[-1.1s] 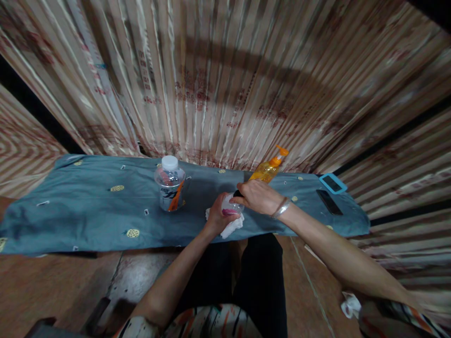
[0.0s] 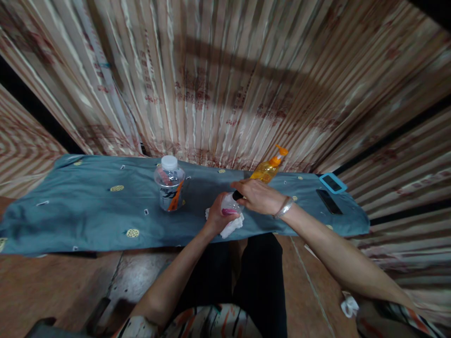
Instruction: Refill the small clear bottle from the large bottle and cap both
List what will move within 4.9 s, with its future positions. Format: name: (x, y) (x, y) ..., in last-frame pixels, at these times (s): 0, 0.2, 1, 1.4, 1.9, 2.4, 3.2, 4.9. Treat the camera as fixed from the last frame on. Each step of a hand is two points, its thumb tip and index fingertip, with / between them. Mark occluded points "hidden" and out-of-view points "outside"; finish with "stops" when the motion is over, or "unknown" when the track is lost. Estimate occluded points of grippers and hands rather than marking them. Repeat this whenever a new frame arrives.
small clear bottle with pink label: (230, 207) (230, 207) (229, 206) (230, 206) (229, 207) (229, 205) (223, 210) (219, 207)
white tissue: (231, 225) (231, 225) (231, 225) (231, 225) (231, 225) (228, 226) (227, 195) (226, 196)
left hand: (238, 216)/(229, 195) (238, 216)/(228, 195) (238, 216)/(228, 195) (238, 216)/(228, 195) (237, 216)/(228, 194) (234, 213)/(227, 196) (225, 208)/(220, 193) (224, 213)/(220, 194)
right hand: (234, 201)/(234, 194) (233, 200)/(238, 193) (233, 198)/(239, 195) (234, 200)/(237, 197) (235, 198)/(237, 187) (233, 219)/(234, 205) (235, 205)/(234, 192) (223, 192)/(224, 189)

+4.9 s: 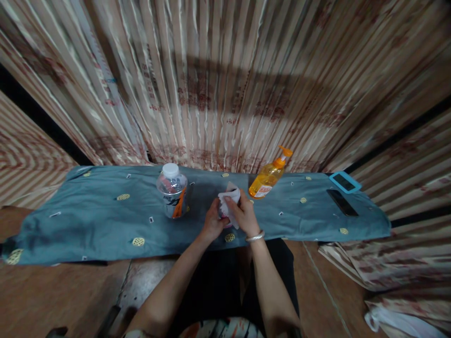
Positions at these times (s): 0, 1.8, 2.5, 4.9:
small clear bottle with pink label: (223, 212) (228, 209) (227, 209) (204, 218)
black bottle cap: hidden (231, 197) (230, 193) (204, 203)
white tissue: (230, 202) (241, 205) (237, 204) (217, 246)
left hand: (229, 218)/(224, 199) (233, 217)/(220, 196) (228, 230)/(220, 204) (215, 220)/(199, 208)
right hand: (227, 198)/(227, 194) (235, 198)/(230, 199) (236, 206)/(227, 201) (220, 229)/(210, 234)

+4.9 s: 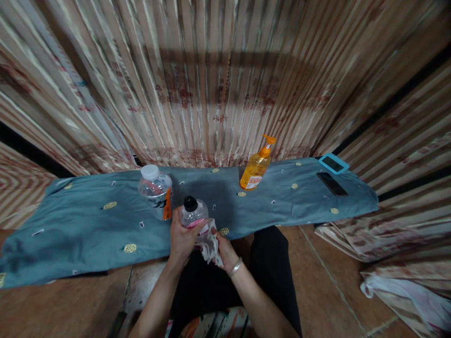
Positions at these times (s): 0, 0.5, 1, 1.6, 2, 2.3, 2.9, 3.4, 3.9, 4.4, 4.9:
small clear bottle with pink label: (193, 217) (186, 216) (201, 203) (262, 190) stops
black bottle cap: (190, 203) (182, 202) (199, 189) (271, 179) (270, 172) stops
white tissue: (209, 243) (245, 198) (221, 207) (225, 208) (225, 208) (225, 208) (219, 188) (188, 218) (210, 180) (202, 220) (215, 211)
left hand: (204, 218)/(188, 208) (196, 216)/(179, 207) (212, 205)/(196, 195) (268, 196)/(258, 182) (222, 219)/(219, 204) (188, 228)/(188, 218) (166, 235)/(166, 232) stops
right hand: (212, 225)/(203, 232) (247, 203)/(246, 198) (217, 221)/(223, 200) (255, 200)/(261, 195) (247, 195)/(262, 191) (248, 199)/(269, 193) (227, 192)/(224, 184) (202, 228)/(191, 219) (208, 192)/(208, 181) (218, 232)/(207, 223) (224, 218)/(217, 210)

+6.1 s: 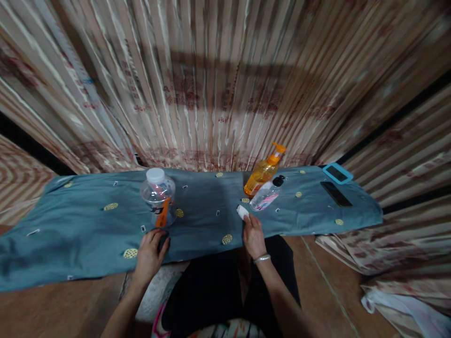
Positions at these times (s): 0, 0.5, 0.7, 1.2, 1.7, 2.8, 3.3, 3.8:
white tissue: (243, 213) (201, 233) (233, 208) (215, 177) (192, 239) (214, 217) (204, 203) (205, 176)
left hand: (168, 239)/(168, 234) (169, 239)/(167, 234) (169, 239)/(167, 235) (170, 240)/(167, 235) (179, 250)/(182, 241) (191, 245)/(197, 237) (188, 247)/(194, 241) (187, 250)/(193, 243)
right hand: (249, 226)/(244, 214) (215, 245)/(203, 234) (241, 218)/(235, 209) (216, 189)/(215, 182) (209, 249)/(194, 241) (225, 233)/(217, 221) (213, 214)/(206, 206) (210, 179)/(206, 176)

